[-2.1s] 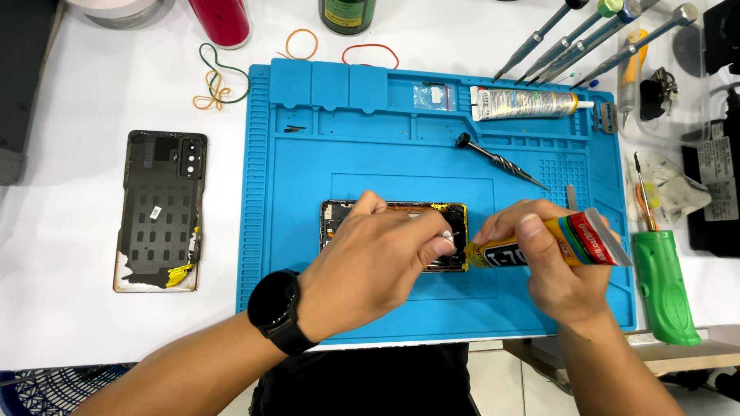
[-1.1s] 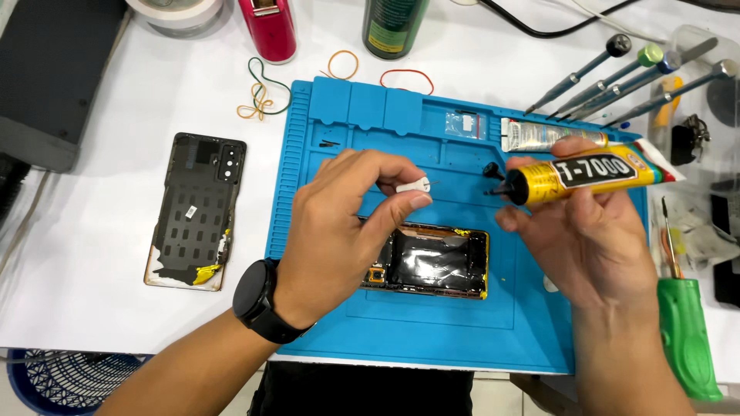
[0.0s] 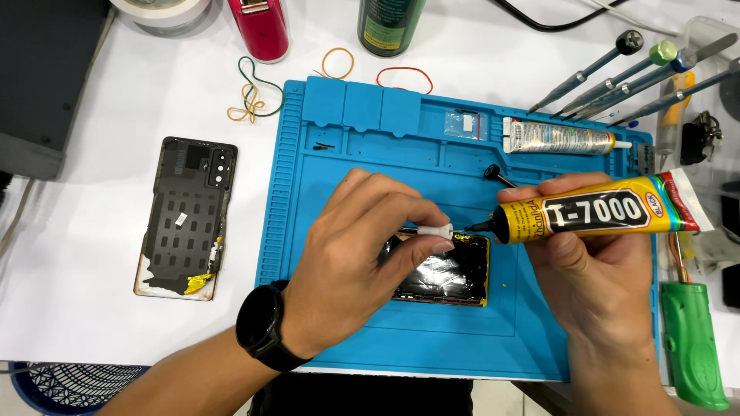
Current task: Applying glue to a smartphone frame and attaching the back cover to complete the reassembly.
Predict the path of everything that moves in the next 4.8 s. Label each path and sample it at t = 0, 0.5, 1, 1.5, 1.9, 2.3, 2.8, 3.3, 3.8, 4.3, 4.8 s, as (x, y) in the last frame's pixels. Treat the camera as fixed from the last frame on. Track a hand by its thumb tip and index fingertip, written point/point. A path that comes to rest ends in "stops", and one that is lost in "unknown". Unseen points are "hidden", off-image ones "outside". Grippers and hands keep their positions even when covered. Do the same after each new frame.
yellow T-7000 glue tube: (594, 210) (590, 212) (586, 222) (608, 218) (597, 221) (594, 222) (574, 232) (593, 236) (570, 218) (567, 221) (614, 192)
small white glue cap: (436, 231) (434, 232) (433, 232) (430, 228) (432, 231) (432, 231) (434, 236) (434, 236) (445, 246) (441, 239) (519, 257)
yellow phone back cover with black inside: (186, 218) (186, 218) (186, 218) (186, 218) (186, 218) (186, 218) (186, 218) (186, 218) (186, 218) (186, 218) (192, 191)
left hand: (448, 238)/(439, 225) (448, 239)/(437, 224) (444, 237)/(436, 225) (445, 235)/(433, 224) (446, 237)/(434, 226) (445, 237)/(434, 226) (446, 240)/(435, 231) (455, 255)/(440, 207) (444, 247)/(433, 234) (446, 244)/(420, 249) (256, 224)/(200, 169)
right hand: (560, 239)/(549, 190) (561, 240)/(551, 189) (546, 247)/(546, 197) (568, 242)/(566, 190) (561, 246)/(560, 192) (558, 245)/(558, 193) (537, 251)/(542, 201) (515, 255)/(520, 203) (505, 240)/(500, 196) (501, 239)/(498, 196) (558, 196)/(575, 134)

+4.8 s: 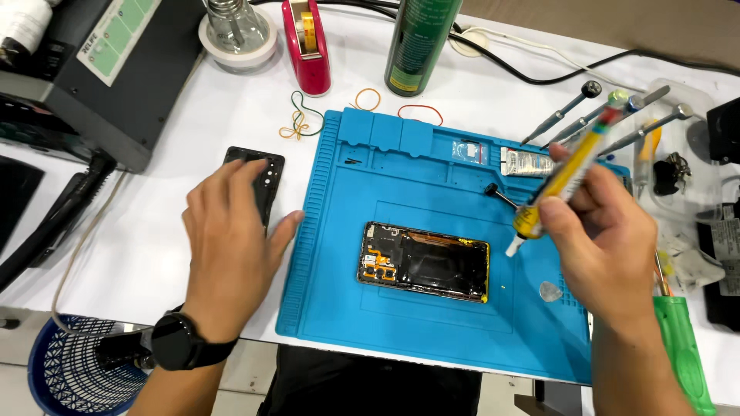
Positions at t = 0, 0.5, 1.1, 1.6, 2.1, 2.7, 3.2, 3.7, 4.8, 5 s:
yellow T-7000 glue tube: (569, 173) (467, 143) (468, 135) stops
small white glue cap: (513, 247) hidden hidden (491, 196) stops
yellow phone back cover with black inside: (252, 187) (244, 197) (263, 196) (413, 185) (484, 184) (464, 210) (464, 152) (486, 179) (546, 158) (543, 158)
left hand: (301, 215)/(267, 166) (266, 214)/(226, 158) (275, 175)/(261, 155) (412, 157)/(400, 137) (477, 187)/(476, 154) (482, 178)/(465, 172) (478, 217)/(479, 185) (479, 193)/(485, 182) (484, 230)/(492, 219) (489, 233)/(498, 223)
right hand: (543, 199)/(556, 154) (455, 160)/(484, 134) (517, 191)/(531, 165) (474, 232)/(460, 202) (482, 234)/(458, 207) (509, 312)/(488, 250) (461, 245)/(547, 171) (502, 225)/(499, 193) (541, 195)/(519, 182) (537, 199)/(515, 184)

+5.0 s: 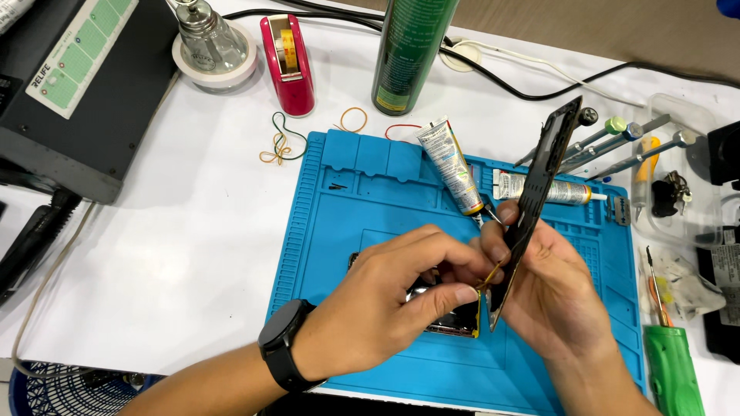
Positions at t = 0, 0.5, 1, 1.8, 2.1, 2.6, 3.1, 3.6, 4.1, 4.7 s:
yellow phone back cover with black inside: (532, 208) (529, 208) (524, 211) (533, 213) (537, 212) (538, 212) (542, 215) (541, 218) (536, 220) (529, 226)
left hand: (474, 290)/(485, 276) (481, 300)/(471, 290) (482, 305)/(465, 289) (471, 294)/(480, 265) (458, 281)/(480, 273) (467, 294)/(478, 281) (450, 273)/(469, 279) (467, 300)/(481, 289) (464, 279)/(461, 273) (452, 275)/(454, 276)
right hand: (527, 244)/(504, 222) (523, 242)/(500, 223) (520, 240)/(499, 226) (522, 246)/(506, 229) (523, 243)/(510, 227) (522, 242)/(510, 227) (521, 242)/(510, 229) (526, 242)/(507, 228) (531, 251)/(509, 229) (522, 263)/(509, 248)

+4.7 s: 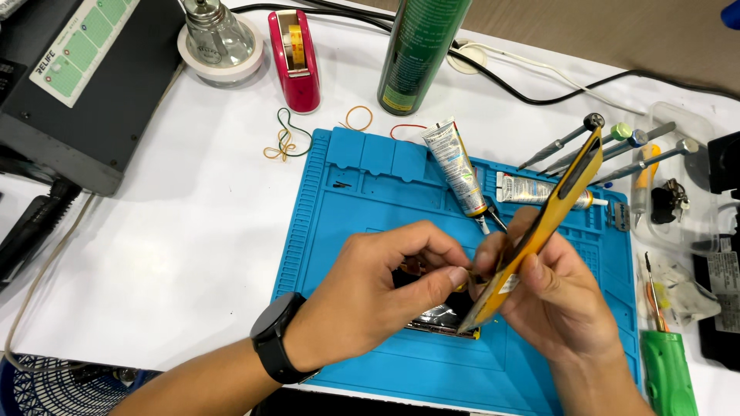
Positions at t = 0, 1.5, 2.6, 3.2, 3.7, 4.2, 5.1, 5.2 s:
yellow phone back cover with black inside: (539, 229) (542, 219) (568, 208) (573, 173) (565, 171) (542, 178) (503, 191) (501, 189)
left hand: (462, 276)/(463, 276) (456, 269)/(457, 269) (462, 269)/(458, 267) (455, 250)/(453, 248) (455, 252)/(455, 246) (457, 261)/(450, 260) (442, 241)/(445, 238) (442, 241)/(443, 237)
right hand: (531, 265)/(517, 250) (540, 246)/(519, 219) (546, 243)/(518, 209) (490, 261)/(528, 199) (491, 258)/(525, 201) (493, 257)/(516, 209) (475, 271)/(486, 221) (474, 271)/(488, 222)

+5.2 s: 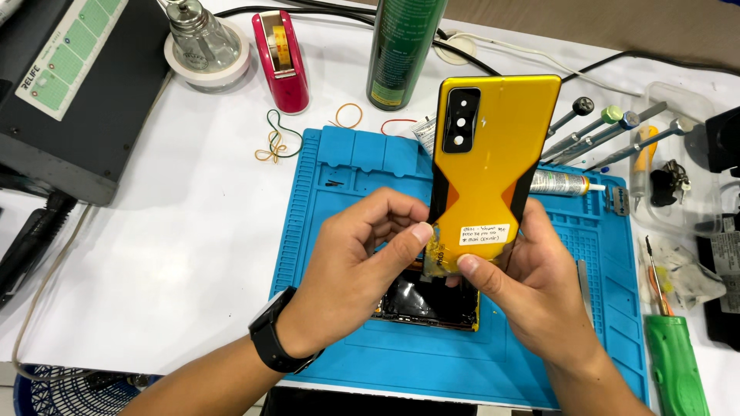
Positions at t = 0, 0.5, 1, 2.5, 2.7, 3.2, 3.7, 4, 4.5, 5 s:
yellow phone back cover with black inside: (486, 177) (488, 179) (486, 178) (423, 308) (430, 304) (421, 296) (420, 297) (425, 305) (454, 316) (507, 331)
left hand: (427, 231)/(429, 228) (428, 232)/(433, 228) (422, 229)/(429, 222) (373, 358)/(387, 228) (370, 339)/(396, 242) (368, 334)/(379, 256) (368, 336)/(377, 259) (373, 343)/(380, 265) (393, 357)/(397, 270) (417, 397)/(426, 289)
right hand: (463, 261)/(477, 211) (464, 260)/(477, 206) (454, 273)/(471, 211) (478, 355)/(442, 300) (488, 336)/(460, 294) (488, 308)/(471, 279) (492, 308)/(478, 282) (500, 316)/(482, 290) (547, 340)/(528, 316) (468, 365)/(482, 309)

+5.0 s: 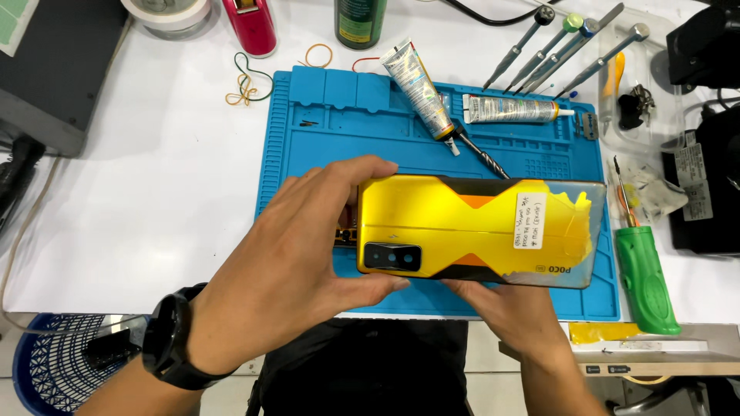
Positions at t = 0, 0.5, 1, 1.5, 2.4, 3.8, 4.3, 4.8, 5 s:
yellow phone back cover with black inside: (476, 229) (466, 221) (414, 207) (409, 214) (404, 211) (400, 211) (398, 213) (394, 216) (394, 217)
left hand: (392, 284)/(391, 176) (373, 282)/(358, 165) (355, 269)/(334, 163) (357, 266)/(343, 174) (356, 258)/(344, 176) (355, 254)/(344, 175) (353, 257)/(348, 178) stops
right hand: (447, 278)/(458, 227) (459, 279)/(444, 242) (475, 260)/(466, 242) (468, 257)/(476, 247) (459, 249)/(469, 241) (460, 258)/(457, 244) (465, 262)/(457, 247) (469, 260)/(460, 247) (471, 258)/(461, 248)

